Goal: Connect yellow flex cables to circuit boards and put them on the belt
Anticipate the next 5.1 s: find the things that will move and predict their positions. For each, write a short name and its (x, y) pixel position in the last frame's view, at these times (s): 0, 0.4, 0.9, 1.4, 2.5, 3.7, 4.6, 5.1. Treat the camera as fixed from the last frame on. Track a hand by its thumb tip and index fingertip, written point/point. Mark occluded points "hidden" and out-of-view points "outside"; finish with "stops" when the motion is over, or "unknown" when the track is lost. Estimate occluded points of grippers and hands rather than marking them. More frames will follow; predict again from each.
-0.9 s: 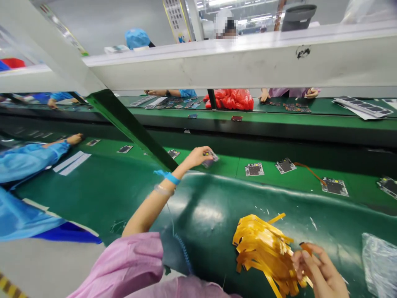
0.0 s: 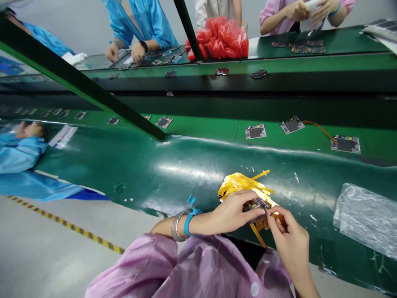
small dark circuit board: (256, 205) (245, 225) (238, 222) (240, 222) (237, 134) (245, 123) stops
small dark circuit board: (146, 118) (146, 118) (146, 118) (146, 118) (146, 118) (175, 124) (236, 186) (238, 188)
yellow flex cable: (279, 219) (272, 233) (258, 231) (259, 233) (260, 125) (278, 122) stops
yellow flex cable: hidden hidden hidden hidden hidden hidden (253, 189) (253, 199)
left hand: (265, 211)/(259, 211) (266, 223)/(264, 219) (254, 230)/(251, 227) (254, 230)/(251, 227) (247, 123)/(240, 130) (174, 130)/(178, 118) (245, 197)/(240, 194) (248, 199)/(247, 191)
right hand: (269, 215)/(270, 215) (278, 226)/(281, 242) (261, 225)/(267, 245) (259, 229)/(263, 246) (262, 205)/(259, 202) (243, 197)/(241, 197) (257, 197)/(259, 199) (256, 205)/(257, 204)

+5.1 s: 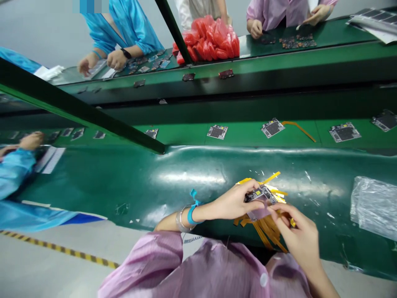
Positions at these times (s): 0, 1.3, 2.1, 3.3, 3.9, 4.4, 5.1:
small dark circuit board: (261, 200) (253, 213) (251, 213) (260, 122) stops
yellow flex cable: (291, 220) (280, 223) (270, 222) (288, 116) stops
left hand: (266, 207)/(263, 198) (270, 220)/(274, 207) (272, 218)/(259, 208) (180, 135)/(184, 129) (181, 135)/(183, 130) stops
right hand: (275, 212)/(275, 210) (272, 218)/(279, 238) (272, 218)/(274, 236) (249, 196)/(246, 201) (263, 224)/(262, 219) (263, 221)/(260, 217) (284, 186)/(278, 178)

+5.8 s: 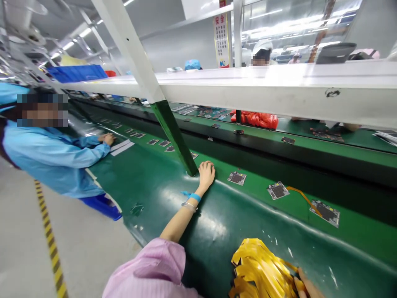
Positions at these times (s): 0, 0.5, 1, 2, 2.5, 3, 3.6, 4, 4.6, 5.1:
small dark circuit board: (194, 155) (194, 155) (202, 161) (267, 279) (266, 286) (259, 296) outside outside outside outside
yellow flex cable: hidden hidden (335, 289) outside outside outside outside outside outside outside
left hand: (212, 167)/(213, 165) (210, 158)/(207, 153) (208, 160)/(207, 156) outside/(250, 294) outside/(262, 296) outside/(283, 294) outside outside outside outside

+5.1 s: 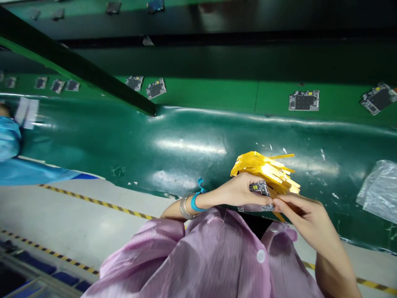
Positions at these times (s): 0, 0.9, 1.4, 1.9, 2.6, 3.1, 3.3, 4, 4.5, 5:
small dark circuit board: (258, 197) (235, 60) hidden hidden hidden hidden hidden hidden hidden hidden
small dark circuit board: (134, 83) (134, 83) (134, 83) (168, 116) (245, 194) (248, 195) (250, 193) (248, 193) (246, 200) (246, 201)
yellow flex cable: (276, 203) (272, 65) (321, 63) stops
yellow flex cable: hidden hidden hidden (273, 180) (277, 191) (276, 196) (277, 197) (282, 193) (270, 202) (268, 203)
left hand: (275, 202)/(277, 195) (240, 67)/(240, 63) (185, 95)/(195, 90) unknown
right hand: (275, 202)/(272, 208) (264, 178)/(260, 179) (249, 167)/(249, 174) (272, 183)/(272, 179) (264, 187)/(263, 185) (268, 191)/(264, 191) (269, 191)/(266, 191) (269, 201)/(271, 190) (270, 201)/(276, 220) (266, 205)/(273, 221)

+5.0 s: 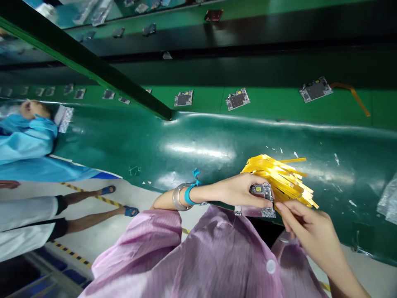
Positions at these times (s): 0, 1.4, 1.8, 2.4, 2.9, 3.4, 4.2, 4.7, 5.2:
small dark circuit board: (258, 202) hidden (303, 71) stops
small dark circuit board: (184, 99) (184, 99) (184, 99) (208, 93) hidden (271, 189) (262, 195) (262, 200) (260, 199)
yellow flex cable: (279, 207) hidden outside stops
yellow flex cable: hidden hidden hidden hidden (321, 178) (300, 192) (293, 199) (286, 206) (282, 206)
right hand: (278, 208)/(285, 226) (257, 179)/(255, 182) (262, 175)/(258, 181) (265, 174)/(264, 182) (306, 178)/(308, 170) (291, 189)/(289, 192) (294, 200)/(292, 210) (286, 204)/(286, 215) (281, 206)/(281, 215)

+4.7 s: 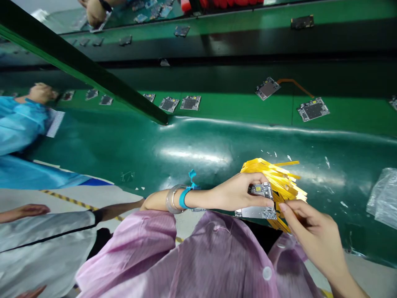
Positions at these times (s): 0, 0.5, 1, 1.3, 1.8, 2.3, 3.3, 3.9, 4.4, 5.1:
small dark circuit board: (257, 203) (256, 202) (251, 161) (247, 96) (255, 92) stops
small dark circuit board: (169, 104) (169, 104) (169, 104) (169, 104) (190, 103) (236, 123) (266, 190) (267, 189) (264, 191) (261, 205)
yellow flex cable: (281, 209) (277, 209) (291, 165) (274, 93) (289, 83) stops
yellow flex cable: hidden hidden hidden hidden (264, 187) (280, 179) (300, 202) (301, 202) (292, 196) (283, 212)
left hand: (276, 206)/(270, 196) (274, 210)/(270, 196) (269, 154)/(255, 154) (256, 90)/(250, 89) (195, 110)/(199, 97) (236, 131)/(231, 127) (273, 200)/(257, 193) (274, 202)/(266, 196) (287, 191)/(282, 188) (279, 210)/(276, 206)
right hand: (281, 207)/(282, 218) (276, 209)/(277, 218) (294, 193)/(289, 182) (254, 191)/(253, 191) (267, 188)/(263, 186) (275, 182)/(276, 179) (287, 196)/(286, 197) (289, 195)/(288, 197) (294, 201)/(293, 208) (280, 209)/(288, 229)

